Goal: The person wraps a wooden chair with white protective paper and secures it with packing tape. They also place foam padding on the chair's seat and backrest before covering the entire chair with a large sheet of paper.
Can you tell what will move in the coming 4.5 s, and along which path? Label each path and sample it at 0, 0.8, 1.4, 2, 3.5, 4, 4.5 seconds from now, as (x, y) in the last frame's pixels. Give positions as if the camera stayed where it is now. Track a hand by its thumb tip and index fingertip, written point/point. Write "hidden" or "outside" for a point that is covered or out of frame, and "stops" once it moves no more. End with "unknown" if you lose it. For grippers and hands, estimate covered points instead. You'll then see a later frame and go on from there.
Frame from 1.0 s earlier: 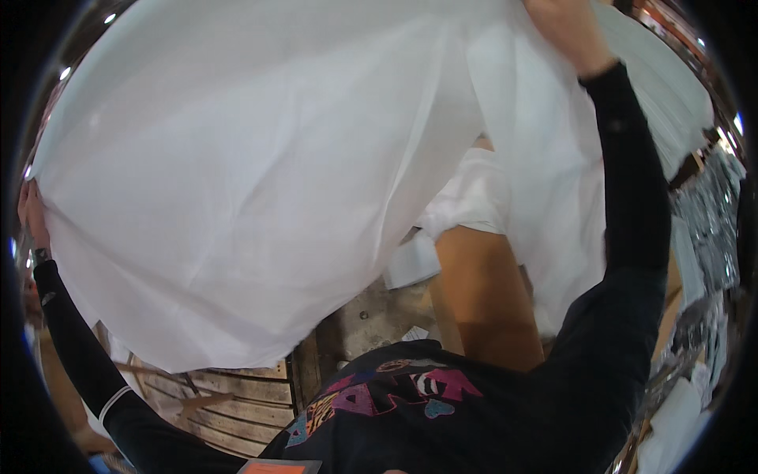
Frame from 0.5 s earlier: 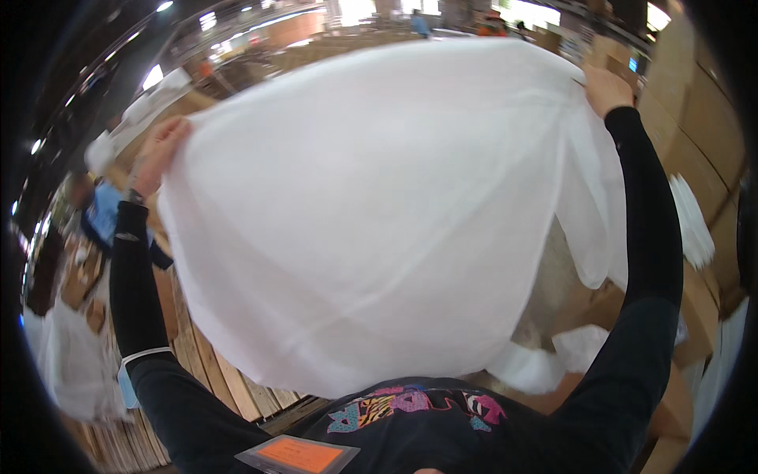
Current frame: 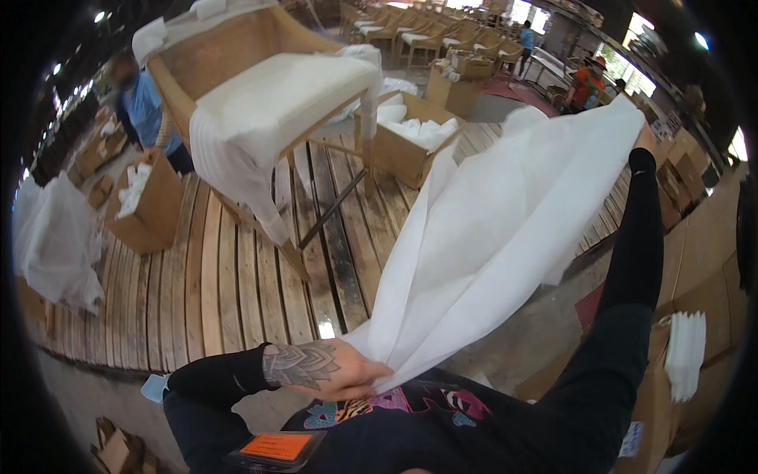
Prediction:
large white protective sheet: (497, 231) (529, 181) (530, 169) (558, 179) (273, 102) (286, 105) (286, 88)
left hand: (367, 394)/(384, 366) (473, 308)/(468, 273) (438, 314)/(405, 244) (411, 231)/(412, 222) unknown
right hand: (629, 116)/(630, 107) (633, 72)/(635, 66) (659, 76)/(661, 71) (683, 107)/(687, 105) (544, 235)/(545, 227) (536, 236)/(537, 230) (503, 119)/(506, 114)

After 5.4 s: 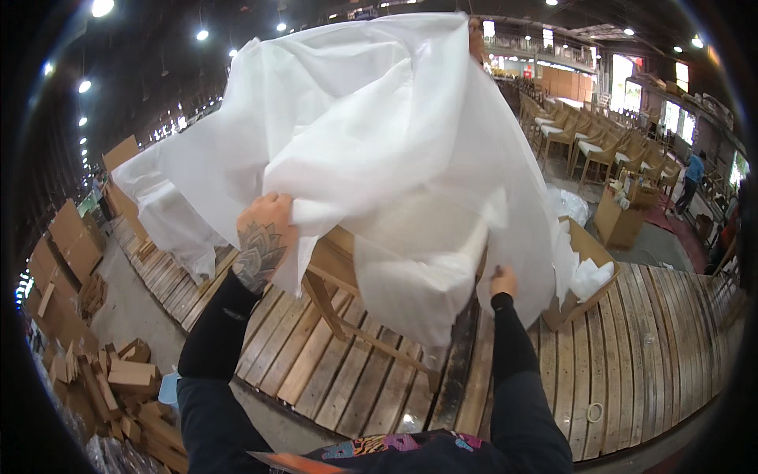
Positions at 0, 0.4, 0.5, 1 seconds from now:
large white protective sheet: (385, 142) (356, 78) (359, 90) (389, 86)
left hand: (289, 213)/(284, 182) (147, 73)/(145, 72) (140, 92)/(137, 87) (217, 143)/(209, 128)
right hand: (495, 270)/(509, 253) (636, 151)/(636, 132) (653, 125)/(645, 108) unknown

